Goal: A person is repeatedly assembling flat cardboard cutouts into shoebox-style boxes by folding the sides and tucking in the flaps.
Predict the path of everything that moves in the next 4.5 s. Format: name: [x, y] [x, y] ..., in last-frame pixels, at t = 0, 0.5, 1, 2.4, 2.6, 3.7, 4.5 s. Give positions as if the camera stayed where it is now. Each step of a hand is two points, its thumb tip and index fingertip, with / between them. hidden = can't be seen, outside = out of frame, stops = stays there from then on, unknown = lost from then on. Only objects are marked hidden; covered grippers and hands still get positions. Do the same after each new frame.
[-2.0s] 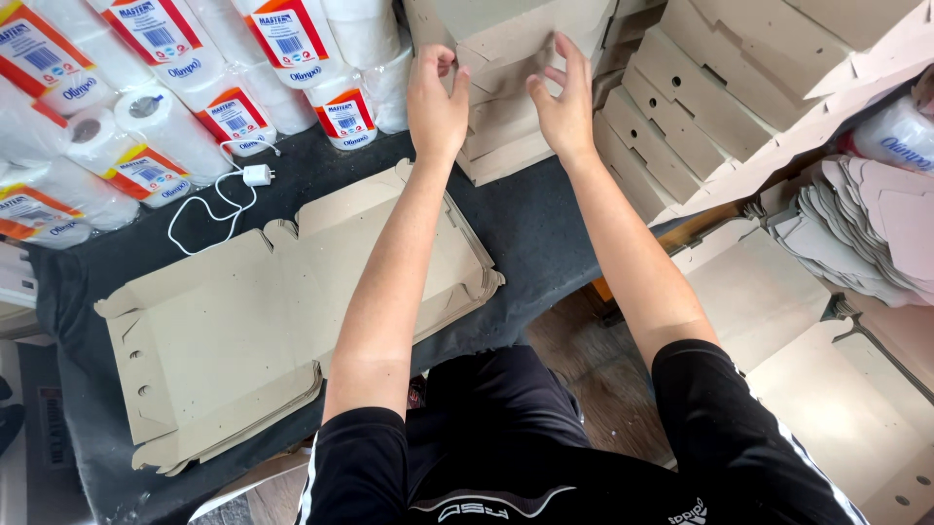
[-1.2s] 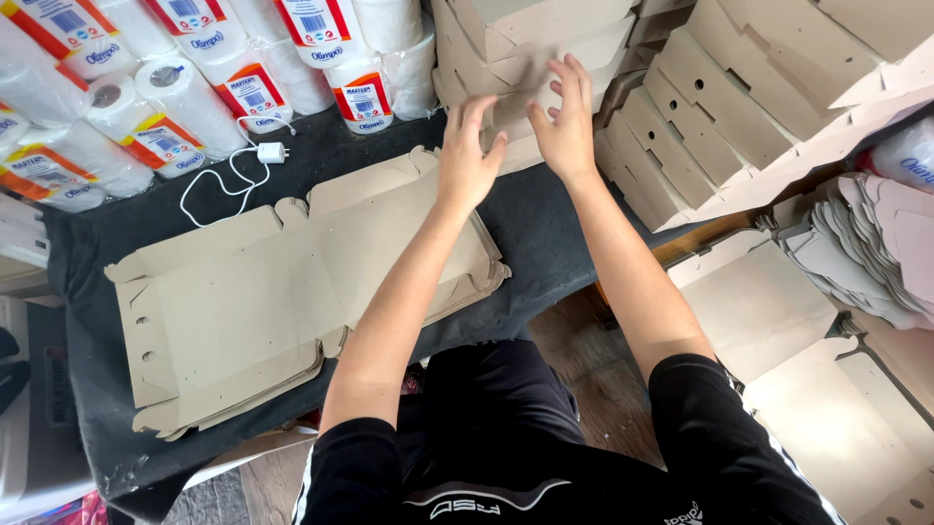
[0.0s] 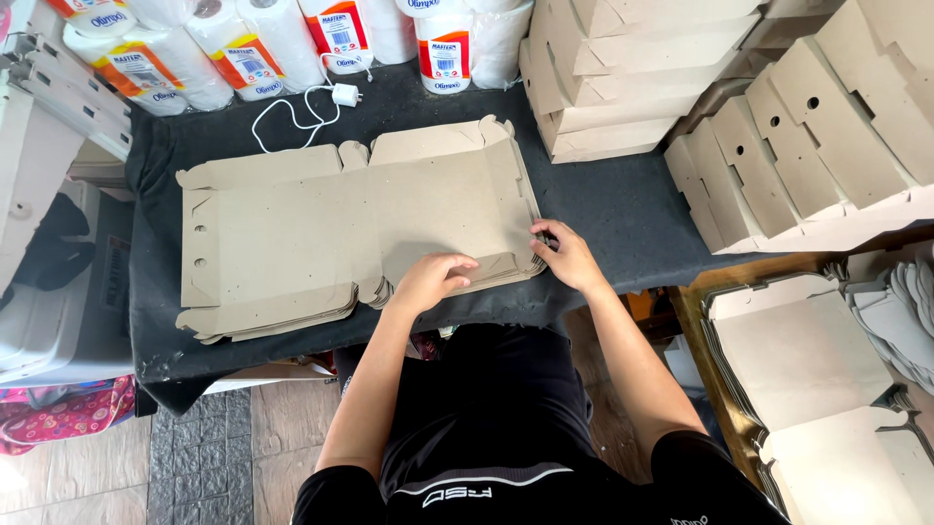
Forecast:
brown cardboard box cutout: [360, 229] [358, 226] [355, 230] [358, 224] [361, 236] [357, 248] [358, 249]
left hand: [467, 284]/[475, 267] [457, 255]/[468, 240] [461, 275]/[464, 251] [484, 251]/[479, 253] [490, 256]/[486, 253] [499, 276]/[496, 264] [496, 286]/[497, 274]
right hand: [530, 243]/[530, 230] [529, 236]/[531, 219] [525, 238]/[526, 220] [539, 242]/[537, 227] [533, 245]/[536, 218] [515, 254]/[527, 220] [518, 250]/[533, 220]

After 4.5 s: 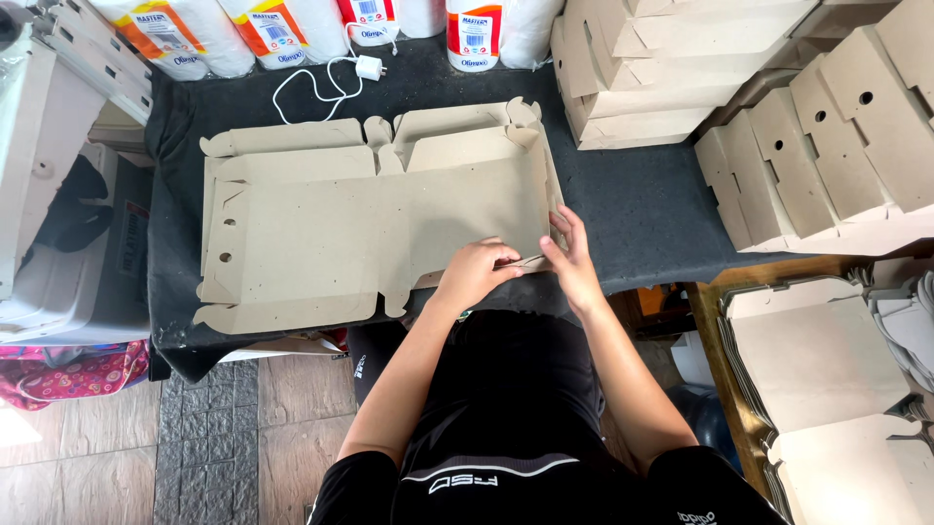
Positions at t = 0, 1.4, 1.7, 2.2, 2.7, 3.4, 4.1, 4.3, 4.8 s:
brown cardboard box cutout: [388, 226] [400, 248] [401, 248] [403, 252] [424, 246] [451, 227] [470, 223] stops
left hand: [520, 272]/[520, 259] [510, 339]/[513, 332] [512, 338]/[514, 334] [520, 345]/[521, 341] [498, 333]/[501, 320] [495, 280]/[510, 275] [419, 322]/[432, 292] [409, 304]/[408, 297] [433, 290]/[428, 293]
right hand: [544, 237]/[560, 206] [578, 192]/[573, 176] [565, 184]/[558, 192] [549, 197]/[555, 193] [587, 172]/[584, 182] [543, 270]/[543, 250] [534, 265]/[535, 247] [518, 270]/[521, 250] [506, 261]/[503, 253]

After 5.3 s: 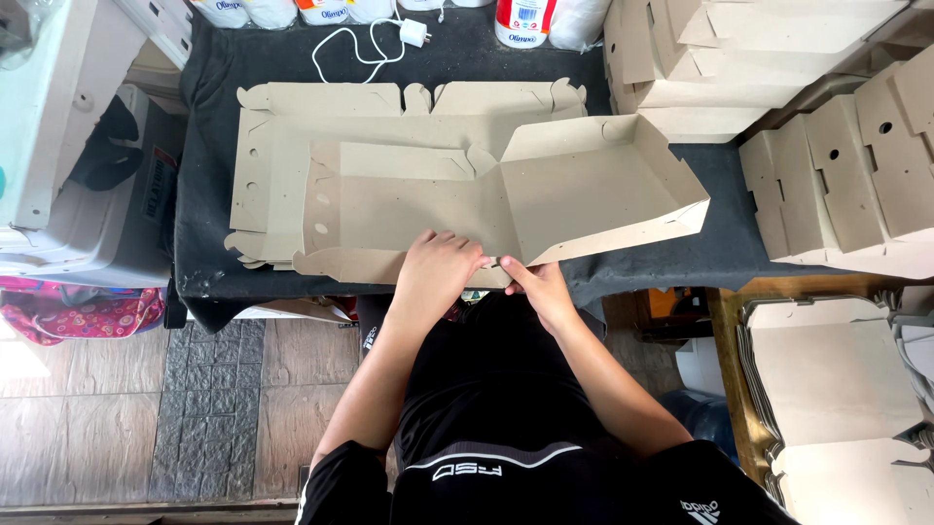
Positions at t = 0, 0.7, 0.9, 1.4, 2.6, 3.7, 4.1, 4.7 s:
brown cardboard box cutout: [499, 207] [505, 197] [508, 197] [523, 194] [545, 187] [551, 188] [558, 200] [561, 200]
left hand: [484, 259]/[469, 263] [491, 249]/[488, 256] [445, 241]/[395, 230] [482, 245]/[436, 191] [541, 278]/[508, 207] [531, 275]/[507, 236] [532, 291]/[519, 258] [537, 288]/[522, 256]
right hand: [502, 257]/[516, 241] [515, 264]/[509, 265] [518, 268]/[512, 268] [489, 304]/[486, 308] [528, 279]/[535, 256] [552, 190]/[549, 164] [554, 70]/[555, 52] [546, 109]/[547, 89]

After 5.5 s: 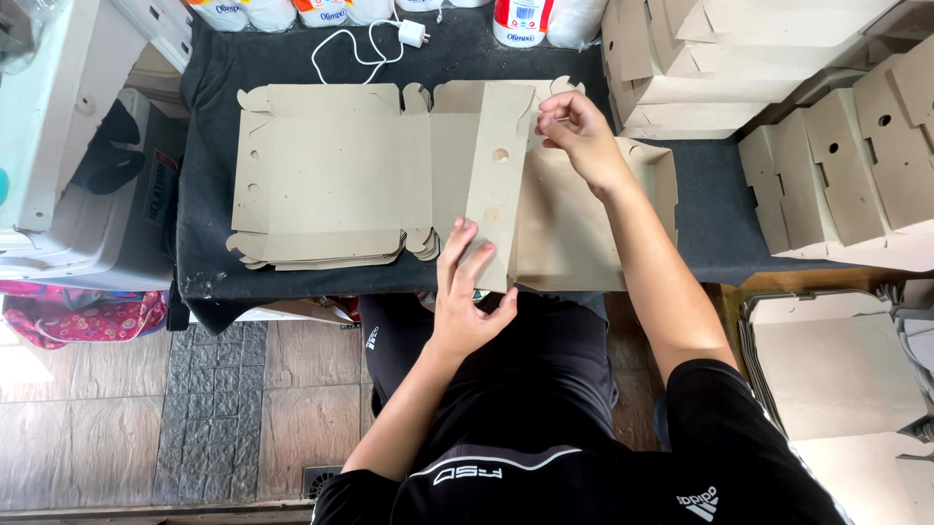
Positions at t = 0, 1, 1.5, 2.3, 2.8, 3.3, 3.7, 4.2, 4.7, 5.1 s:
brown cardboard box cutout: [555, 197] [523, 203] [534, 212] [556, 217] [537, 206] [542, 192] [562, 197] [578, 193] [573, 192] [568, 191]
left hand: [511, 285]/[491, 247] [401, 259]/[360, 230] [431, 250]/[387, 214] [484, 263]/[451, 217] [454, 243]/[410, 208] [459, 241]/[412, 208] [504, 247]/[461, 206] [576, 282]/[572, 237] [586, 274]/[604, 241] [610, 307]/[611, 241]
right hand: [546, 122]/[543, 111] [535, 149]/[541, 130] [552, 166]/[546, 153] [544, 167]/[547, 159] [565, 137]/[566, 134] [697, 139]/[699, 123] [691, 200]/[685, 182] [667, 197]/[674, 160] [641, 199]/[659, 154] [640, 206]/[654, 166]

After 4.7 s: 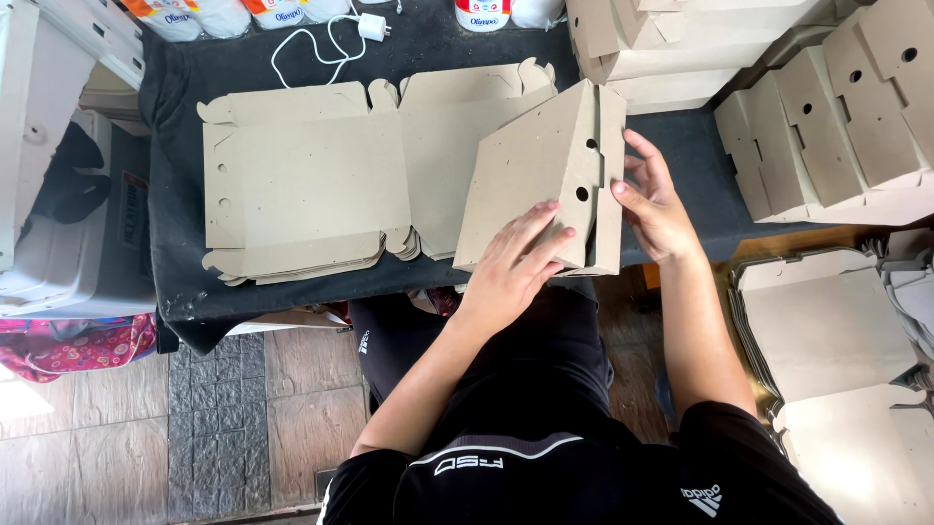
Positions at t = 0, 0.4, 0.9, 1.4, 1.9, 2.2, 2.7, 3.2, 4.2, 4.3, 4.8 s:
brown cardboard box cutout: [543, 181] [538, 180] [525, 175] [524, 125] [695, 55] [729, 10] outside hidden hidden hidden hidden
brown cardboard box cutout: [385, 172] [385, 172] [385, 172] [385, 172] [385, 172] [385, 172] [385, 172] [385, 172] [420, 167] [422, 169] [413, 170]
left hand: [563, 263]/[577, 229] [589, 295]/[583, 228] [512, 235]/[491, 220] [394, 214]/[376, 195] [586, 158]/[534, 94] [661, 45]/outside outside unknown
right hand: [613, 181]/[629, 132] [612, 188]/[625, 146] [561, 252]/[562, 202] [571, 311]/[609, 205] [778, 137]/[858, 82] [842, 19]/outside [763, 42]/[828, 5] [644, 127]/[670, 89] [592, 190]/[590, 179] [598, 193]/[593, 183] [576, 204]/[581, 191]

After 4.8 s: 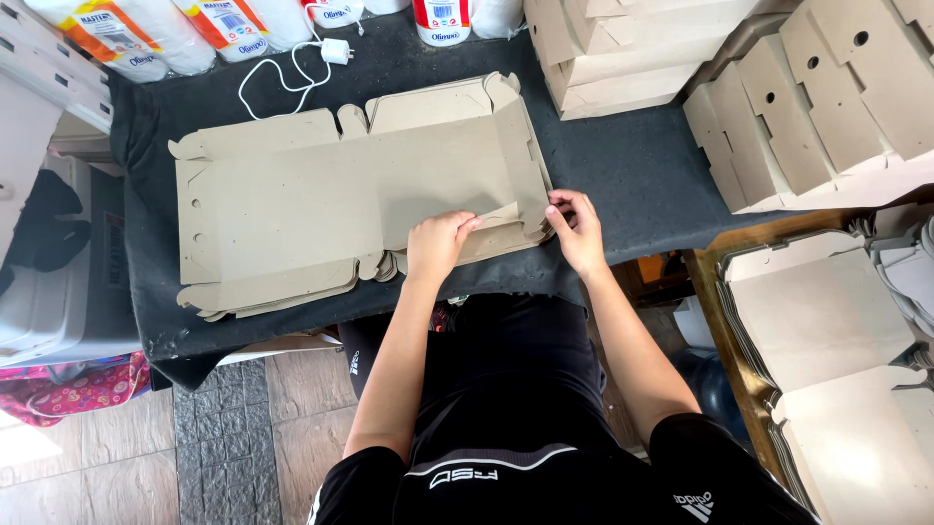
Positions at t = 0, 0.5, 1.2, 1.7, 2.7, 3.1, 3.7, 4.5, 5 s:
brown cardboard box cutout: [365, 193] [358, 221] [358, 230] [360, 238] [361, 244] [359, 239] [387, 222] [394, 212] [378, 227]
left hand: [477, 225]/[475, 221] [480, 237]/[480, 238] [486, 278]/[491, 277] [482, 309]/[488, 309] [486, 311]/[491, 313] [491, 295]/[498, 293] [523, 225]/[533, 218] [402, 330]/[392, 288] [344, 311]/[347, 305]
right hand: [547, 208]/[552, 194] [525, 216]/[538, 189] [536, 178]/[542, 162] [529, 164]/[530, 163] [510, 171]/[514, 168] [544, 149]/[523, 158] [506, 272]/[492, 241] [494, 238]/[486, 218] [438, 275]/[434, 259]

